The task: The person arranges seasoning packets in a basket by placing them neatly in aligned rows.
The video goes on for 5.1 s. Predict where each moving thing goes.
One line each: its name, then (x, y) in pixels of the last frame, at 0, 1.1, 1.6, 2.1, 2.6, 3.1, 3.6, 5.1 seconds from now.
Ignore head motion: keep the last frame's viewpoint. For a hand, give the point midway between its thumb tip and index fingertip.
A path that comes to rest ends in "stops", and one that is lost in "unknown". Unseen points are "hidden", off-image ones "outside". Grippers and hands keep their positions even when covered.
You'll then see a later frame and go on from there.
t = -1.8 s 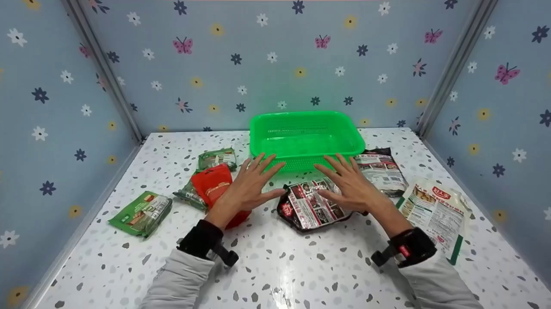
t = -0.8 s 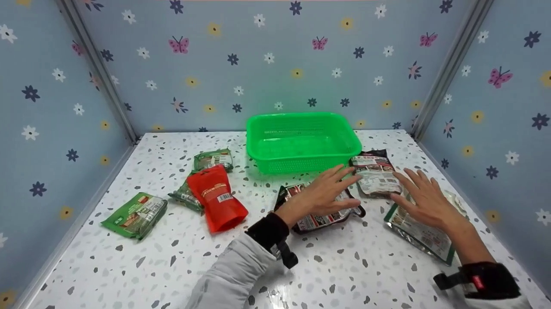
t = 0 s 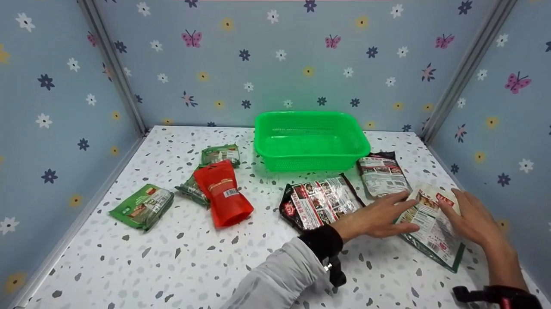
white and green mushroom soup seasoning packet: (433, 224) (435, 228) (430, 227) (415, 200) (363, 165) (325, 149) (327, 153) (301, 163)
left hand: (411, 209) (397, 219) (389, 215) (369, 195) (319, 173) (288, 168) (290, 169) (283, 135)
right hand: (442, 190) (454, 203) (457, 208) (445, 181) (397, 143) (360, 123) (358, 126) (322, 140)

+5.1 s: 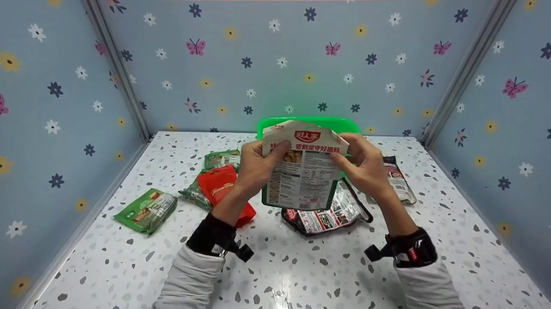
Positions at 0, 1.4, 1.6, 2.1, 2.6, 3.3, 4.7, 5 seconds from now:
white and green mushroom soup seasoning packet: (303, 166) (294, 155) (299, 150) (317, 132) (318, 130) (315, 131) (317, 152) (320, 157)
left hand: (285, 139) (267, 126) (261, 118) (304, 134) (322, 131) (314, 133) (295, 130) (301, 133)
right hand: (324, 144) (293, 167) (297, 161) (317, 154) (321, 150) (315, 154) (330, 147) (328, 153)

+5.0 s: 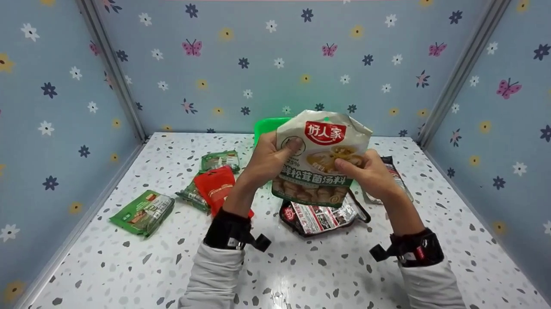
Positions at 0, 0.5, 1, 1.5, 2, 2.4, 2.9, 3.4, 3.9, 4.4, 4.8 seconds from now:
white and green mushroom soup seasoning packet: (319, 158) (322, 161) (321, 160) (340, 150) (362, 133) (366, 131) (369, 128) (363, 108) (356, 114) (353, 122) (352, 127)
left hand: (299, 133) (302, 135) (302, 136) (282, 131) (283, 152) (282, 158) stops
right hand: (326, 153) (323, 155) (324, 151) (340, 138) (365, 121) (370, 120) (374, 116) (367, 99) (358, 104) (351, 119) (349, 126)

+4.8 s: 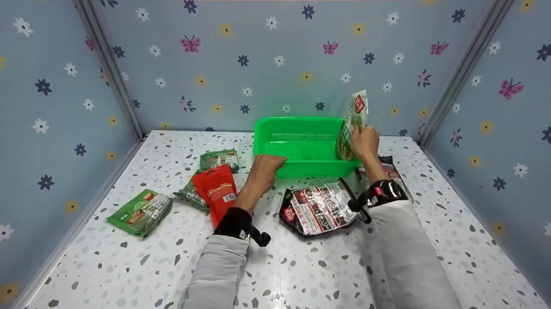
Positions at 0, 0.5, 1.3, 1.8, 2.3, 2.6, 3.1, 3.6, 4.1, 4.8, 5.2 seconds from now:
right hand: (349, 126) (347, 133) (351, 132) (346, 130) (350, 124) (355, 127) (375, 137) (395, 153) (396, 170) (388, 174) (390, 168)

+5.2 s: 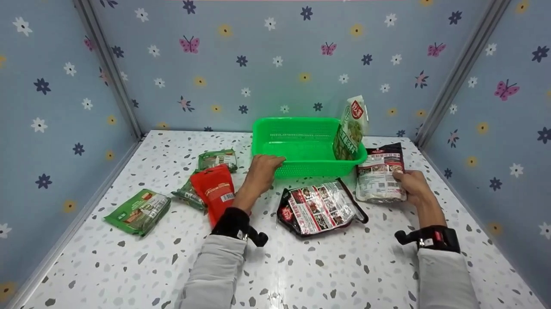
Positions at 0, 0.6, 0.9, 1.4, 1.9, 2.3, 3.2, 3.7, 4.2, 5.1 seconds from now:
dark purple pickled fish seasoning packet: (381, 173) (411, 143) (425, 129) (418, 118) (378, 128) (362, 136) (359, 139) (355, 134) (339, 121) (349, 139)
left hand: (278, 160) (278, 158) (280, 153) (292, 139) (315, 135) (328, 143) (330, 147) (324, 143) (307, 131) (320, 147)
right hand: (387, 168) (418, 143) (431, 133) (418, 121) (380, 129) (366, 138) (361, 140) (364, 132) (351, 133) (347, 127)

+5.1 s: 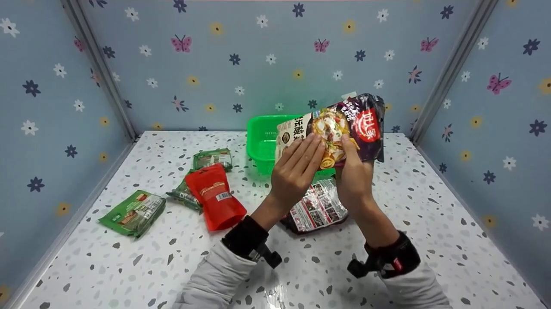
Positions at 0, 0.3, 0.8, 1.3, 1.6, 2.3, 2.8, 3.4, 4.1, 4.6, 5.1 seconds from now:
dark purple pickled fish seasoning packet: (331, 133) (331, 131) (331, 130) (340, 126) (353, 122) (367, 117) (364, 115) (348, 110) (333, 119) (329, 126) (328, 126)
left hand: (313, 144) (314, 144) (313, 144) (314, 147) (292, 136) (277, 153) (272, 157) stops
right hand: (339, 124) (340, 126) (343, 126) (355, 123) (367, 120) (379, 115) (376, 111) (356, 101) (330, 116) (323, 124) (322, 124)

